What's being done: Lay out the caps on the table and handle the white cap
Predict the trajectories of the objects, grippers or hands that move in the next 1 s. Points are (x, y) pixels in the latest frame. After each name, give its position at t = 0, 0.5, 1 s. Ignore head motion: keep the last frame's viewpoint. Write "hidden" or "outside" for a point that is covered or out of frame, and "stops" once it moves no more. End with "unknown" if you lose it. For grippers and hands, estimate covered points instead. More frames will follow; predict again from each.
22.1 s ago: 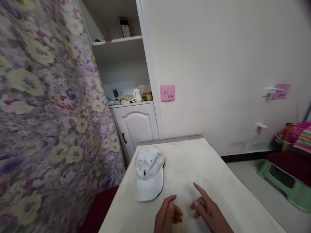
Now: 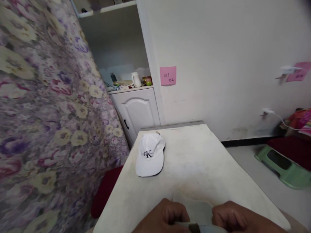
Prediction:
white baseball cap with small dark emblem: (198, 219) (202, 218) (207, 227)

